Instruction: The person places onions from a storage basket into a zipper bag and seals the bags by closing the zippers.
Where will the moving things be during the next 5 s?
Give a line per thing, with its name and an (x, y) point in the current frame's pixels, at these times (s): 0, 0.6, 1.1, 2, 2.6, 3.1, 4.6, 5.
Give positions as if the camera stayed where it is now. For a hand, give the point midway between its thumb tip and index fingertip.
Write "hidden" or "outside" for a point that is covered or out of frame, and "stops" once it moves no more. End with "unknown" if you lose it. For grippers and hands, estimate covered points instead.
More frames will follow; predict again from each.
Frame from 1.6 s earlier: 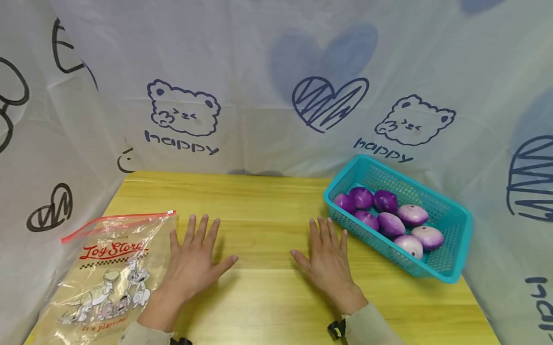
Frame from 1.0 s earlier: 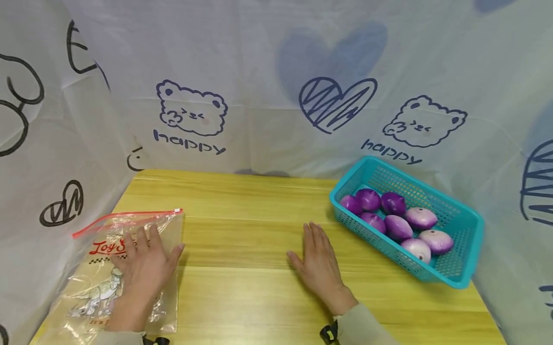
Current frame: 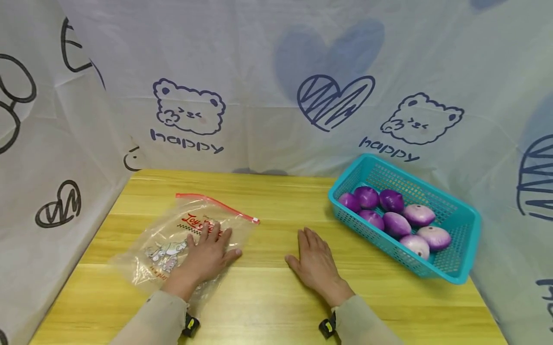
clear zipper bag with red zip: (188, 249) (238, 237) (239, 243) (231, 242) (227, 242) (226, 239) (243, 247) (236, 249)
left hand: (234, 235) (271, 254) (262, 244) (270, 230) (273, 226) (266, 218) (251, 217) (250, 218)
right hand: (293, 239) (290, 244) (285, 256) (291, 251) (290, 250) (286, 240) (291, 219) (287, 223)

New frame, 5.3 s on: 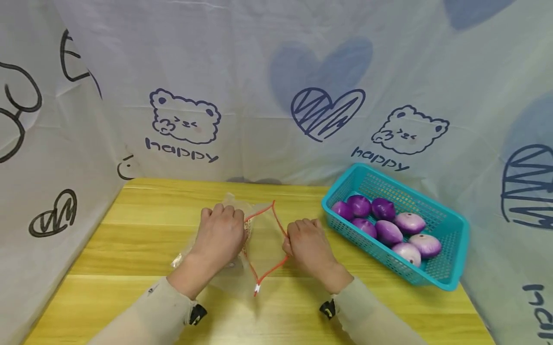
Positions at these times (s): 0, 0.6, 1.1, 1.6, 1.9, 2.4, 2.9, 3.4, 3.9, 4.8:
clear zipper bag with red zip: (235, 249) (231, 263) (242, 253) (235, 256) (228, 258) (231, 256) (228, 256) (227, 255) (226, 254) (221, 252)
left hand: (237, 226) (250, 232) (242, 228) (252, 228) (251, 231) (247, 229) (246, 229) stops
right hand: (290, 234) (285, 239) (294, 235) (291, 237) (289, 238) (289, 236) (288, 237) (297, 226) (337, 207) (379, 224)

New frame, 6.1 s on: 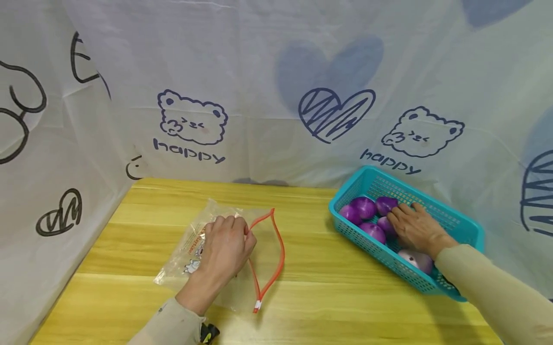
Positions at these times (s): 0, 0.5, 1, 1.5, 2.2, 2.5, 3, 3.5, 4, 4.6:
clear zipper bag with red zip: (222, 257) (221, 258) (222, 258) (220, 255) (219, 254) (219, 254) (220, 254) (232, 258) (249, 260) (250, 260)
pale purple onion: (388, 226) (385, 221) (379, 210) (371, 199) (362, 191) (350, 193) (307, 214) (275, 237) (275, 245) (259, 247)
left hand: (245, 232) (244, 232) (245, 232) (243, 230) (243, 228) (242, 226) (243, 224) (253, 225) (260, 226) (250, 222)
right hand: (385, 223) (382, 217) (377, 210) (371, 202) (362, 193) (350, 194) (310, 213) (279, 233) (278, 235) (302, 234)

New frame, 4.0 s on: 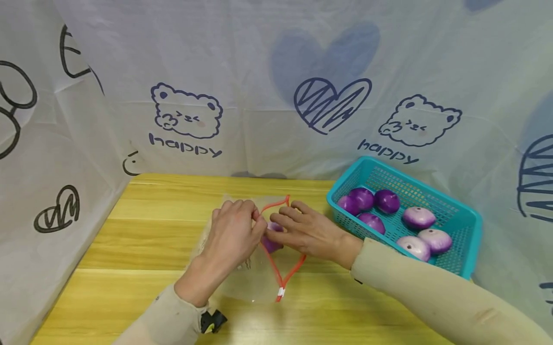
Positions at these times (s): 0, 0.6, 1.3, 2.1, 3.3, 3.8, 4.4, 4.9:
pale purple onion: (272, 238) (256, 240) (246, 255) stops
left hand: (257, 219) (247, 215) (243, 219) (247, 221) (247, 223) (247, 225) stops
right hand: (276, 227) (300, 226) (295, 229) (296, 227) (365, 195) (362, 198) (341, 200) (342, 201)

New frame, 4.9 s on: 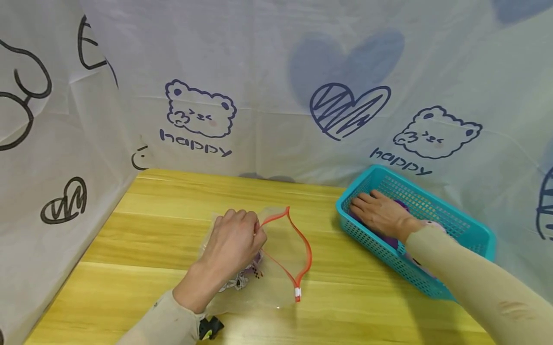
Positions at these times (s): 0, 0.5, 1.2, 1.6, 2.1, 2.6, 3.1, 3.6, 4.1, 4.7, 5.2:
dark purple onion: hidden (363, 213) (368, 206) (368, 210) (367, 214) (371, 205) (372, 199) (357, 191) (306, 215) (277, 232) (265, 230)
right hand: (352, 208) (360, 208) (366, 204) (364, 208) (369, 215) (371, 207) (373, 199) (359, 190) (313, 212) (281, 229) (279, 231)

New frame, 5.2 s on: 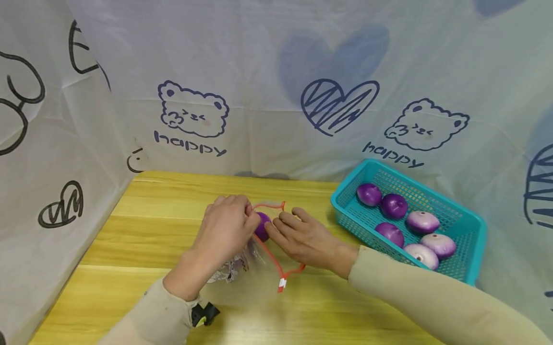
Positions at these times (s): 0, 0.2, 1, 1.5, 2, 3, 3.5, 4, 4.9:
right hand: (274, 226) (291, 223) (289, 228) (302, 228) (306, 226) (306, 222) (331, 214) (376, 204) (390, 221)

